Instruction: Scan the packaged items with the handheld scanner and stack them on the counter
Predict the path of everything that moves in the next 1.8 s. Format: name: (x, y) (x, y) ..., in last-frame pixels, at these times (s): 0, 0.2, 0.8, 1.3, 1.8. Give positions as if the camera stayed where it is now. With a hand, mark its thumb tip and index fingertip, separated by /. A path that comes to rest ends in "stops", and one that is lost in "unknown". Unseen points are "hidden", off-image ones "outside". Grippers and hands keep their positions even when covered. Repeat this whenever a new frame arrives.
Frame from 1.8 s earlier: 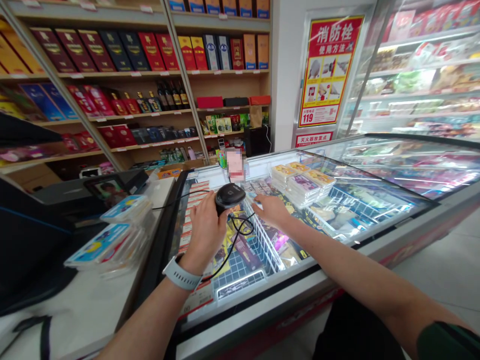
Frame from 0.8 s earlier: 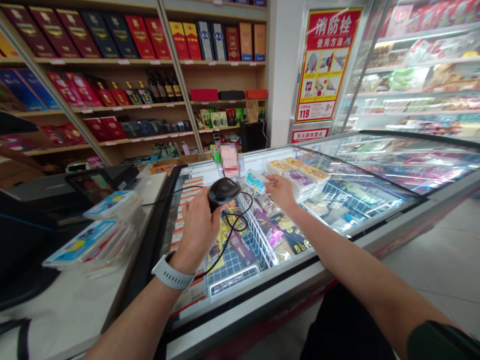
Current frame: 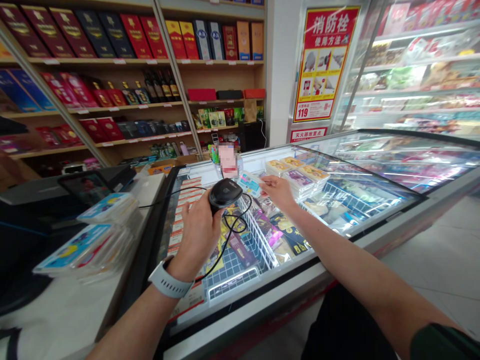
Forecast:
blue-labeled plastic pack: (251, 184) (250, 185) (256, 179) (262, 183) (263, 183)
right hand: (259, 184)/(260, 182) (259, 185)/(259, 182) (266, 182)/(265, 177) (267, 187)/(265, 185) (269, 191)/(265, 190)

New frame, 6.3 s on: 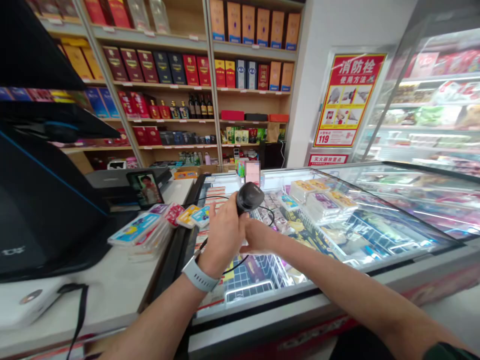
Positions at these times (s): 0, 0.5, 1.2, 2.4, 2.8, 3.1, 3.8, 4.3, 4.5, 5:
blue-labeled plastic pack: hidden (257, 213) (267, 204) (275, 192) (275, 191) (275, 192) (274, 191) (275, 191) (277, 189) (293, 194)
left hand: (242, 213)/(239, 194) (237, 208)/(233, 192) (238, 209)/(234, 196) (246, 217)/(244, 200) stops
right hand: (236, 247)/(232, 236) (262, 209)/(260, 212) (271, 211)/(274, 209) (276, 197)/(281, 199) (276, 198)/(280, 199) (276, 197)/(280, 199) (276, 198)/(280, 200) (276, 197)/(280, 199) (279, 195)/(283, 197) (295, 195)/(294, 193)

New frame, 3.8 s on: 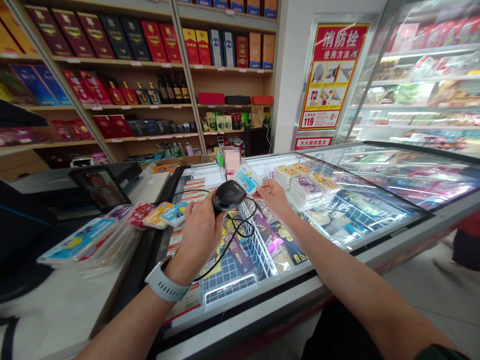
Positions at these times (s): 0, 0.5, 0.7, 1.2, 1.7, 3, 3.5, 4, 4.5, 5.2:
blue-labeled plastic pack: (247, 180) (248, 180) (251, 177) (273, 182) (268, 188) stops
blue-labeled plastic pack: (175, 213) (175, 213) (175, 213) (175, 213) (175, 213) hidden hidden hidden (248, 201) (250, 199)
right hand: (255, 187)/(260, 188) (255, 186)/(261, 187) (259, 183)/(264, 185) (277, 182)/(276, 179) (281, 192)/(275, 191) unknown

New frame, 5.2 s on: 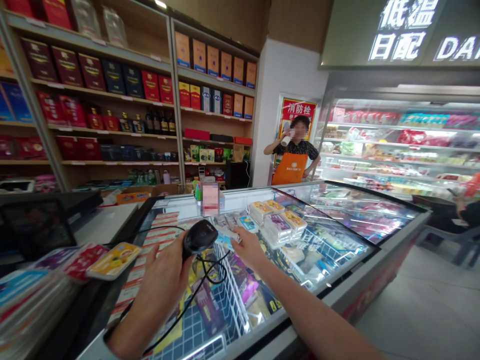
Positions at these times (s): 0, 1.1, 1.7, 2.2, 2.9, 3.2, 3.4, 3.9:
blue-labeled plastic pack: (225, 237) (227, 227) (226, 228) (225, 229) (225, 228) (240, 218) (246, 215) (247, 219)
right hand: (234, 241)/(231, 235) (234, 231)/(234, 230) (233, 232)/(234, 230) (232, 234)/(232, 232) (233, 233)/(233, 230) (245, 225)/(244, 218) (253, 221)/(251, 215) (251, 230)/(249, 230)

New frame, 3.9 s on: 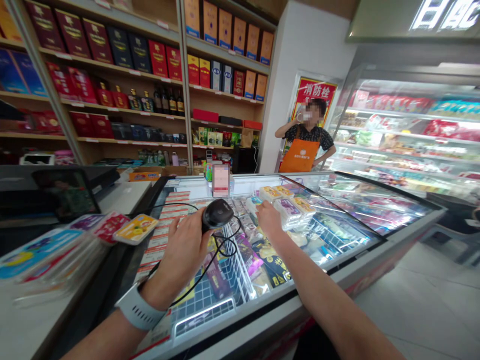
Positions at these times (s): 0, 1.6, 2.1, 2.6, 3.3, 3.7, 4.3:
yellow-labeled plastic pack: (136, 229) hidden (143, 239) (187, 230) (227, 222) (234, 212) (237, 203)
left hand: (208, 228)/(207, 210) (203, 230)/(204, 204) (205, 230)/(204, 207) (206, 230)/(208, 209) (202, 225)/(198, 207) (204, 226)/(200, 208) (205, 227)/(204, 210)

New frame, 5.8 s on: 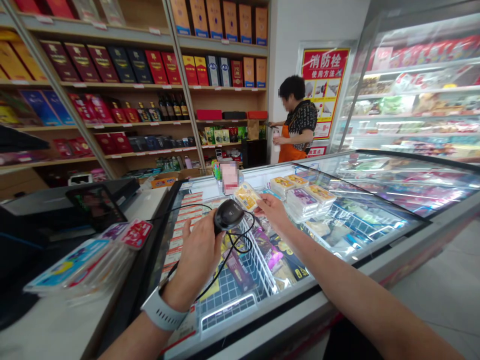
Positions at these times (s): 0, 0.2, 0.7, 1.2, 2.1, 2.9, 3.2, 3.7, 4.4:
yellow-labeled plastic pack: (247, 197) (247, 197) (247, 195) (246, 195) (264, 183) (269, 192) stops
left hand: (219, 230)/(218, 212) (220, 231)/(217, 212) (220, 231)/(218, 212) (221, 231)/(218, 212) (221, 231)/(219, 212) (220, 230)/(219, 212) (219, 229)/(218, 210) (218, 229)/(217, 211) (213, 230)/(209, 206)
right hand: (256, 201)/(256, 199) (255, 200)/(256, 199) (255, 201)/(255, 199) (255, 200)/(255, 198) (271, 190)/(270, 184) (272, 201)/(269, 200) (267, 198)/(266, 197) (255, 204)/(257, 208) unknown

